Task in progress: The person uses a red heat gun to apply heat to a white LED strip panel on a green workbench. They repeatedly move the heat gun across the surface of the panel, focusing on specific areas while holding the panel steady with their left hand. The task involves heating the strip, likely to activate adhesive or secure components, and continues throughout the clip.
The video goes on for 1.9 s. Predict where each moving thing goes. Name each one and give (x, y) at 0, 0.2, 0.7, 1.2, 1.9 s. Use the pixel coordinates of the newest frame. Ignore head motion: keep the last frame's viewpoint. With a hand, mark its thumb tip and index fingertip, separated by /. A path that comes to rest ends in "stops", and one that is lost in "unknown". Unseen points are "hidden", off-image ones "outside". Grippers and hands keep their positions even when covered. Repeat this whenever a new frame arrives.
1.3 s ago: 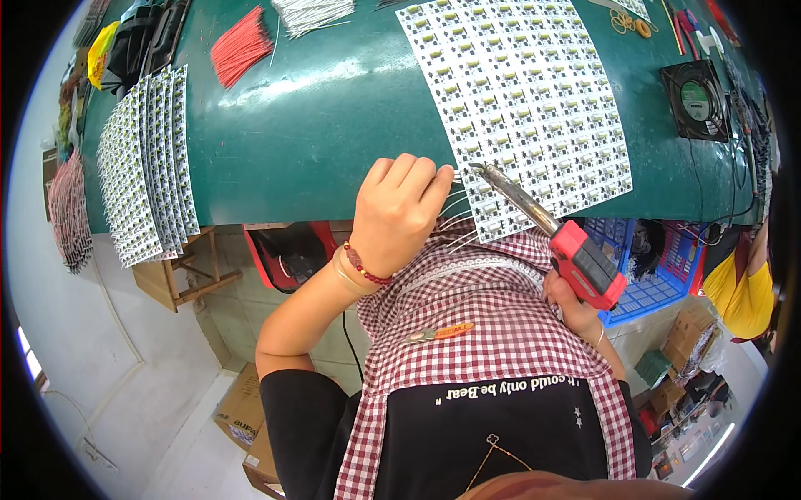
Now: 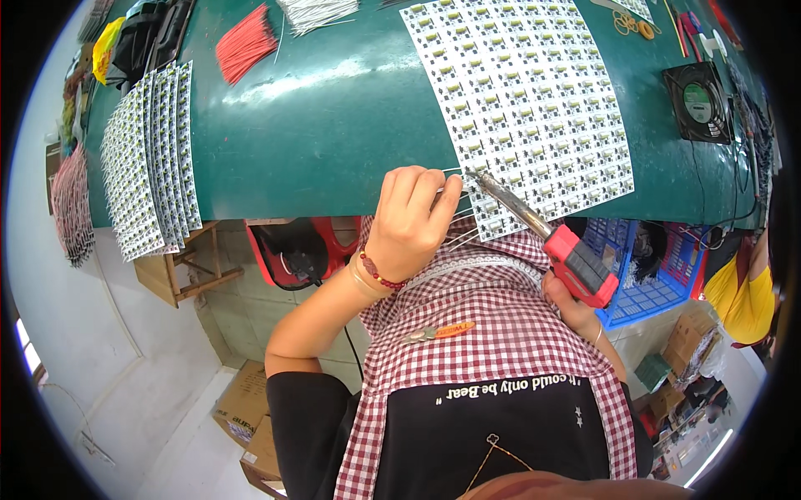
red and black heat gun: (567, 252) (576, 255) (590, 241) (608, 211) (510, 211)
left hand: (442, 202)/(456, 178) (444, 202)/(455, 178) (445, 200)/(456, 179) (448, 220)/(453, 215) (476, 227)/(473, 220)
right hand: (542, 286)/(544, 277) (544, 288)/(546, 277) (564, 277)/(559, 255) (559, 248)/(567, 215) (500, 250)/(515, 205)

